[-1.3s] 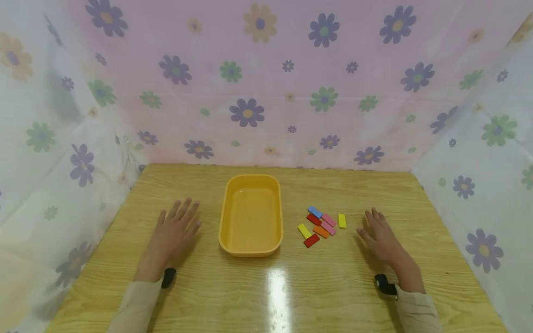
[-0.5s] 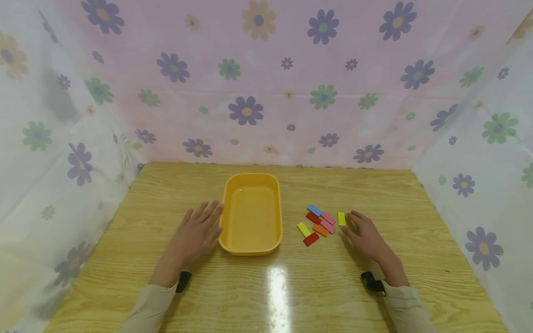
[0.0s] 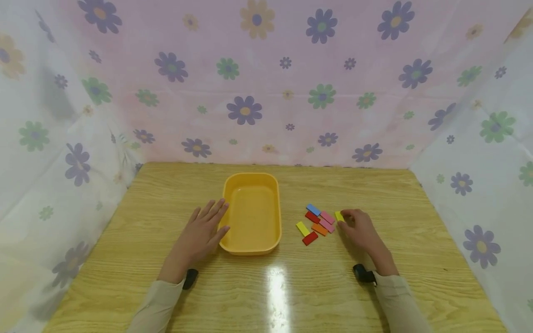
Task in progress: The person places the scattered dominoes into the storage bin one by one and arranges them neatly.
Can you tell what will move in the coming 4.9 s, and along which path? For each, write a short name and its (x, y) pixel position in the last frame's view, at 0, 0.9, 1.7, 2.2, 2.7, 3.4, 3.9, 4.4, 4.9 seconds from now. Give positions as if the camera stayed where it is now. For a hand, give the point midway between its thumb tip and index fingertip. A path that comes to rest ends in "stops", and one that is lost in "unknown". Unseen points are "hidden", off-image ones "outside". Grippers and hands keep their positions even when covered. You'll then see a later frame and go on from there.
yellow domino: (340, 217) (338, 217) (339, 218) (340, 217) (340, 218) (335, 216) (324, 216) (313, 216) (301, 217)
right hand: (334, 217) (335, 220) (335, 221) (337, 220) (337, 219) (335, 215) (326, 213) (315, 214) (303, 215)

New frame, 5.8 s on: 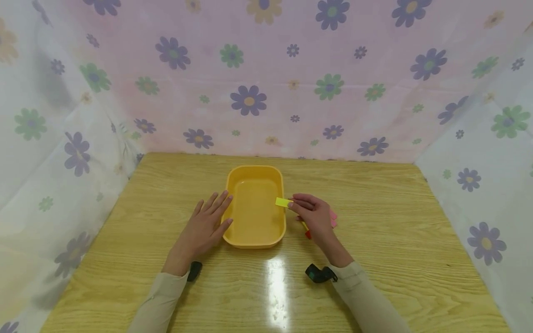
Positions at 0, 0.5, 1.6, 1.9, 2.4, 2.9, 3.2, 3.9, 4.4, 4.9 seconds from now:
yellow domino: (283, 203) (273, 195) (251, 171) (248, 175) (247, 186) stops
right hand: (286, 199) (275, 193) (253, 169) (247, 172) (246, 182) (248, 183) (249, 184) (255, 184) (257, 166) (287, 163)

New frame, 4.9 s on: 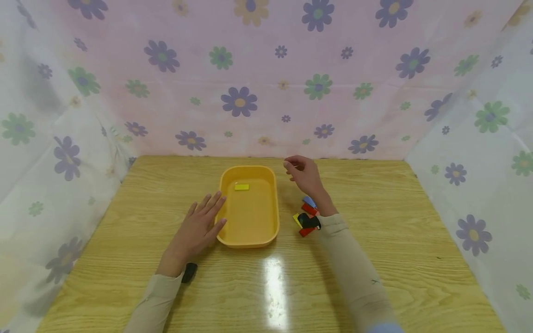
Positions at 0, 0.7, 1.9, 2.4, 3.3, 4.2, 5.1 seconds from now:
right hand: (278, 163) (309, 184) (307, 198) (308, 200) (307, 199) (310, 196) (305, 196)

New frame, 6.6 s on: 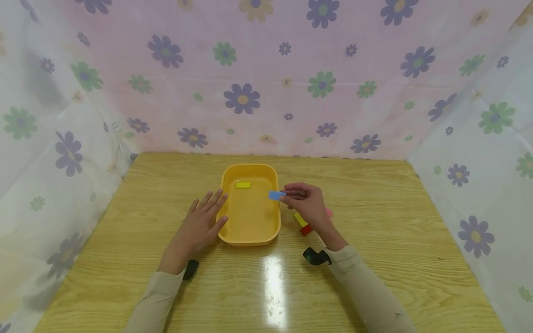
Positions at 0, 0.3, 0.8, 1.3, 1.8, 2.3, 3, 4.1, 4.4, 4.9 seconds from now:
blue domino: (277, 195) (266, 191) (251, 177) (243, 181) (242, 188) stops
right hand: (277, 193) (267, 187) (251, 175) (242, 178) (241, 185) (242, 191) (242, 191) (241, 191) (244, 192) (250, 180)

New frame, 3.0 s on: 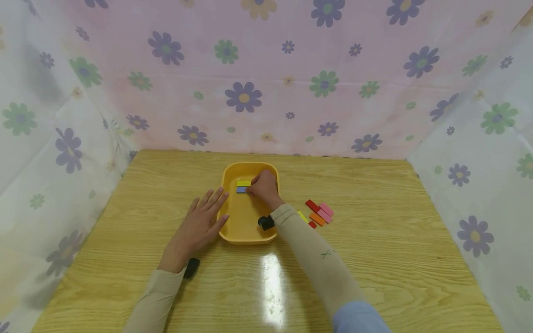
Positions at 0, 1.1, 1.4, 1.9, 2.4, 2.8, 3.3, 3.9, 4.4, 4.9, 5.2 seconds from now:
right hand: (243, 189) (242, 190) (245, 191) (251, 179) (287, 170) (309, 181) (318, 193) (321, 205) stops

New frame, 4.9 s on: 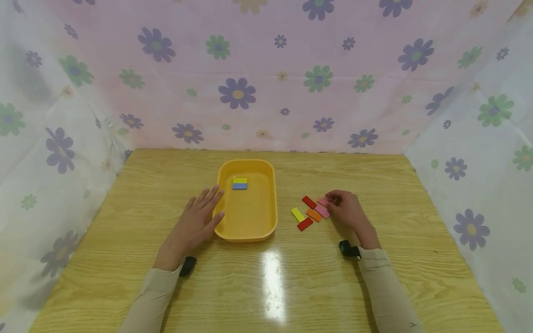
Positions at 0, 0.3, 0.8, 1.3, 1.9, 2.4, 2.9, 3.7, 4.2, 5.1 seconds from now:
pink domino: (324, 202) (324, 203) (325, 203) (325, 203) (326, 204) (319, 205) (307, 207) (283, 204) (265, 198) (248, 176)
right hand: (320, 201) (321, 203) (320, 204) (321, 204) (321, 203) (315, 204) (303, 207) (284, 203) (266, 196) (248, 175)

